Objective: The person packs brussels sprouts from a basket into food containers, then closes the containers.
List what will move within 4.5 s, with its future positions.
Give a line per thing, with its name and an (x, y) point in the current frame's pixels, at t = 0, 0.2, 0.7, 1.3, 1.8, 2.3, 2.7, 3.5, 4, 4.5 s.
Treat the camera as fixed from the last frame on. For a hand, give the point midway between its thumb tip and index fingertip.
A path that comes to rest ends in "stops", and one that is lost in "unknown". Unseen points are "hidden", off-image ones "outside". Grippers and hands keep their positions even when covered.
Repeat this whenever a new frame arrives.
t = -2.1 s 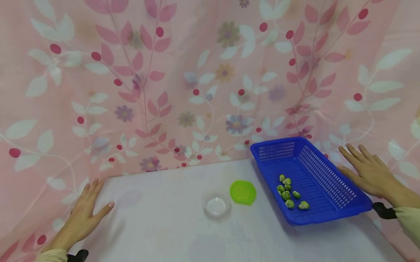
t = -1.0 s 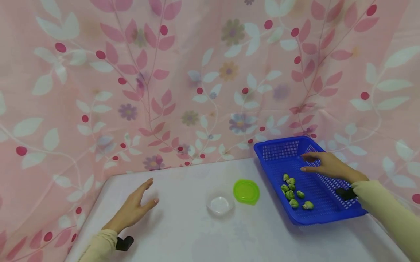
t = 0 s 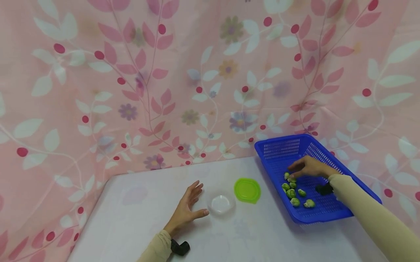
small brussels sprout: (287, 176) (287, 176) (287, 176) (287, 176) (287, 176) (287, 169) (288, 162) (277, 154) (260, 163) (242, 177)
left hand: (203, 196) (205, 198) (209, 201) stops
right hand: (289, 175) (289, 177) (287, 177) (286, 177) (286, 177) (286, 169) (288, 162) (277, 153) (261, 161) (241, 176)

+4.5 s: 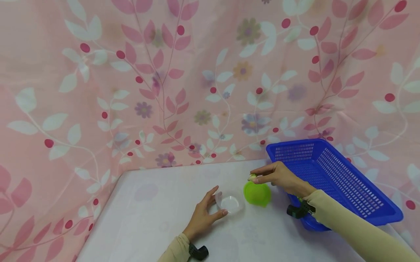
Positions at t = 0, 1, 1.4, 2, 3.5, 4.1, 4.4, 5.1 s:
small brussels sprout: (253, 178) (233, 185) (230, 189) (228, 193) (224, 200) stops
right hand: (252, 178) (232, 185) (228, 189) (226, 193) (221, 202) (222, 199) (221, 199) (226, 196)

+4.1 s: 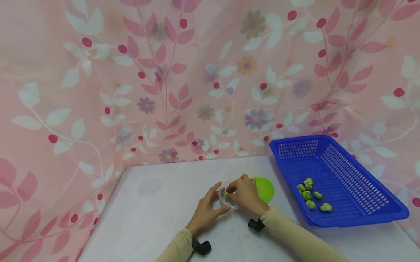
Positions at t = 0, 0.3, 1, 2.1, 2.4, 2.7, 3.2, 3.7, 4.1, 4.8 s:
pale brussels sprout: (308, 182) (308, 182) (308, 182) (308, 182) (308, 182) (308, 182) (308, 182) (308, 181) (308, 182) (309, 173)
right hand: (225, 195) (224, 195) (230, 192) (283, 161) (292, 166) (298, 173) (308, 182) (309, 182) (309, 182) (308, 173)

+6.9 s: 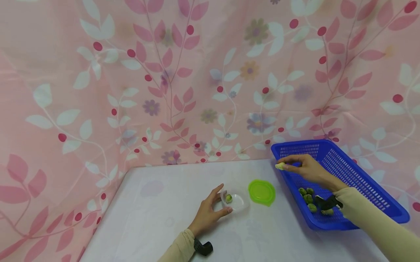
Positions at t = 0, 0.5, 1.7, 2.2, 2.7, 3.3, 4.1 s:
pale brussels sprout: (281, 166) (263, 170) (236, 182) (235, 189) (235, 193) stops
right hand: (280, 166) (262, 171) (236, 183) (234, 190) (233, 194) stops

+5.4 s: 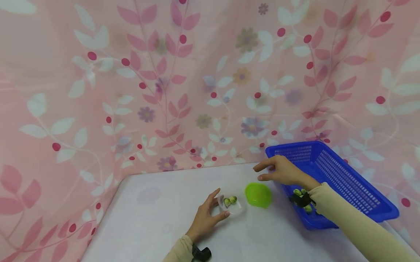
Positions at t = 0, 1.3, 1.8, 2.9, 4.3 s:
green brussels sprout: (304, 191) (304, 191) (306, 190) (307, 188) (285, 171)
right hand: (255, 176) (300, 189) (303, 192) (306, 191) (283, 173)

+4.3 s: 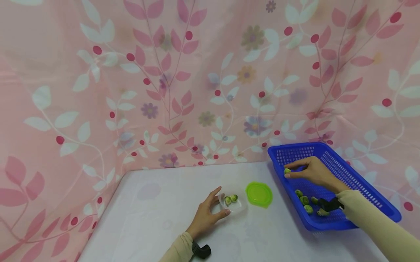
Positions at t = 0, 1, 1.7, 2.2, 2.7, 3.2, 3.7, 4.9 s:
green brussels sprout: (287, 171) (268, 174) (248, 184) (235, 195) (232, 200) (228, 203) stops
right hand: (285, 173) (265, 177) (244, 187) (232, 197) (229, 203) (225, 206) (224, 206) (225, 199)

